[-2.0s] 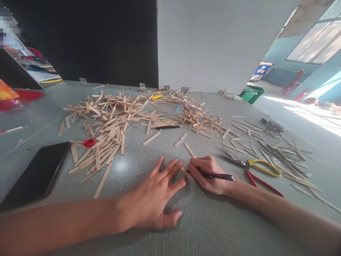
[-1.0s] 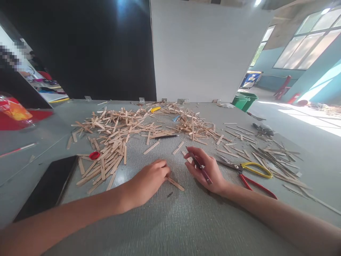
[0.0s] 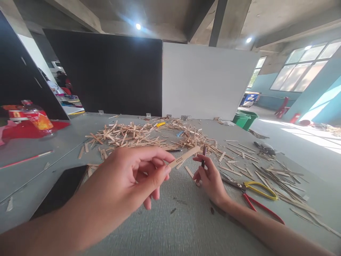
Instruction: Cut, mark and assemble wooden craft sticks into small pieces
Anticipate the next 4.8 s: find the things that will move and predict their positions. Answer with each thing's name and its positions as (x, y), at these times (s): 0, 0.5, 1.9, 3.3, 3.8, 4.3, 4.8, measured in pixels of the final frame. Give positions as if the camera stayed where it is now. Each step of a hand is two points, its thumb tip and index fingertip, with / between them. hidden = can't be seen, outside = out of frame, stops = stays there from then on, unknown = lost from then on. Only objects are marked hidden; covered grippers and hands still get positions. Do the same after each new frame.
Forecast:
dark red craft knife: (204, 159) (202, 150) (194, 196) (186, 187) (185, 189) stops
slotted wooden craft stick: (184, 157) (176, 164) (179, 190) (178, 186) stops
left hand: (171, 170)/(174, 169) (165, 170)/(165, 178) (174, 193)/(166, 199) (183, 194)/(169, 200) (179, 194)/(170, 204) (178, 194)/(171, 208) (176, 192)/(170, 205)
right hand: (200, 165)/(197, 157) (203, 160)/(199, 148) (202, 204)/(189, 192) (191, 186)/(193, 188) (195, 185)/(195, 188) stops

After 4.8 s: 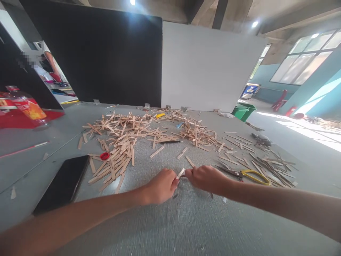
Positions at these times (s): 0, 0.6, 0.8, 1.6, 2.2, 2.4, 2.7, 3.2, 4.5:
dark red craft knife: (184, 177) (183, 171) (181, 173) (191, 157) (192, 164) (197, 162) (192, 163) (203, 167) (195, 165)
slotted wooden craft stick: (180, 174) (178, 169) (178, 170) (180, 155) (182, 155) (182, 154) (182, 155) (183, 152) (177, 147)
left hand: (177, 180)/(172, 191) (176, 175)/(172, 186) (175, 175)/(172, 184) (174, 160)/(177, 165) (179, 164)/(176, 176) (181, 166)/(177, 177) (182, 166)/(177, 178) (174, 153)/(174, 163) (178, 157)/(178, 141)
right hand: (194, 172)/(194, 177) (193, 168)/(192, 174) (194, 171)/(191, 176) (193, 163)/(197, 177) (193, 168)/(197, 186) (195, 171)/(204, 187) (191, 177)/(203, 191) (199, 164)/(187, 178) (196, 169)/(188, 170)

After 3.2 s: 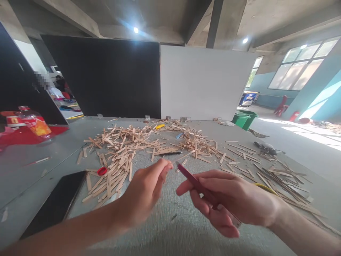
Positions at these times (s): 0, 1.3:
slotted wooden craft stick: (178, 168) (173, 162)
left hand: (169, 169)/(169, 180) (175, 173)/(176, 155)
right hand: (194, 182)/(181, 198) (193, 186)/(186, 187)

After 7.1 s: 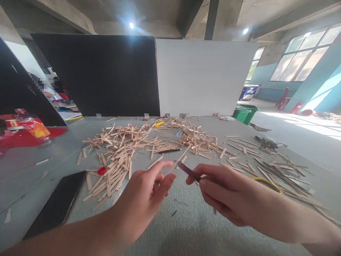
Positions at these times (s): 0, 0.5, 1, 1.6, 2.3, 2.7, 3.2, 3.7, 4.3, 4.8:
dark red craft knife: (194, 176) (190, 193) (188, 195) (197, 185) (194, 187) (196, 185) (203, 166) (197, 177) (187, 181) (187, 180)
slotted wooden craft stick: (180, 159) (183, 167) (183, 168) (184, 165) (177, 166) (183, 167) (162, 159) (184, 158) (182, 166) (183, 168)
left hand: (176, 173)/(172, 169) (174, 180)/(166, 204) (170, 184)/(162, 204) (174, 184)/(167, 201) (173, 184)/(176, 164) (173, 189)/(183, 168) (162, 163)/(167, 151) (172, 171)/(176, 178) (167, 190)/(172, 198) (167, 193)/(172, 199)
right hand: (198, 180)/(190, 189) (177, 210)/(191, 223) (171, 213)/(183, 220) (192, 196)/(197, 211) (191, 190)/(185, 196) (198, 186)/(193, 194) (201, 171)/(200, 182) (197, 174)/(194, 196) (185, 186)/(199, 210) (186, 184)/(200, 206)

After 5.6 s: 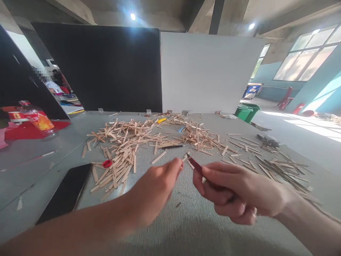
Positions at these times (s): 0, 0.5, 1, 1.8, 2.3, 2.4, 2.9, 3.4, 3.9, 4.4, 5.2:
dark red craft knife: (199, 169) (200, 175) (202, 175) (189, 176) (185, 177) (186, 177) (185, 178) (185, 178) (188, 177) (198, 171) (193, 175)
slotted wooden craft stick: (185, 159) (181, 147) (183, 159) (184, 162) (183, 161) (182, 161) (182, 165) (185, 163) (187, 163) (184, 158) (178, 160)
left hand: (171, 181)/(178, 186) (172, 158)/(170, 171) (177, 169)/(184, 144) (174, 196)/(185, 161) (176, 183)/(184, 162) (176, 184)/(183, 163) (173, 198)/(181, 167) (164, 201)/(183, 165) (154, 195)/(182, 164) (177, 168)/(178, 145) (173, 173)/(175, 144)
right hand: (200, 171)/(207, 192) (209, 173)/(197, 186) (198, 168)/(195, 182) (194, 190)/(196, 201) (186, 187)/(181, 199) (191, 188)/(185, 199) (203, 203)/(191, 205) (195, 205)/(187, 206) (193, 189)/(193, 199) (197, 174)/(191, 172) (199, 179)/(193, 185)

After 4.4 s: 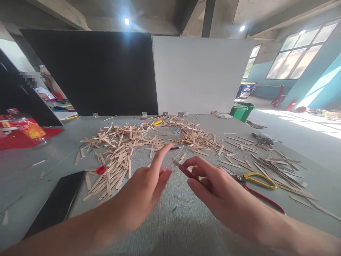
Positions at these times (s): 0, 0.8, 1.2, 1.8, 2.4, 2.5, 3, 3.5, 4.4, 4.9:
dark red craft knife: (190, 174) (186, 179) (180, 170) (178, 175) (179, 174) (179, 179) (179, 178) (178, 176) (188, 182) (185, 183)
slotted wooden craft stick: (176, 161) (171, 163) (174, 163) (172, 174) (174, 172) (175, 178) (174, 179) (174, 174) (172, 178) (176, 174)
left hand: (169, 172)/(171, 148) (166, 178)/(168, 147) (158, 162)/(160, 147) (159, 163)/(164, 152) (159, 164)/(164, 154) (159, 163)/(164, 154) (160, 164)/(165, 155) (160, 164)/(165, 156) (173, 179)/(175, 158) (182, 199)/(181, 167)
right hand: (189, 177)/(183, 175) (191, 183)/(186, 189) (183, 172)/(184, 178) (183, 177)/(185, 185) (183, 177)/(185, 183) (182, 178)/(186, 182) (187, 180)/(187, 185) (181, 178)/(185, 183) (188, 183)/(188, 194) (189, 186)/(190, 202)

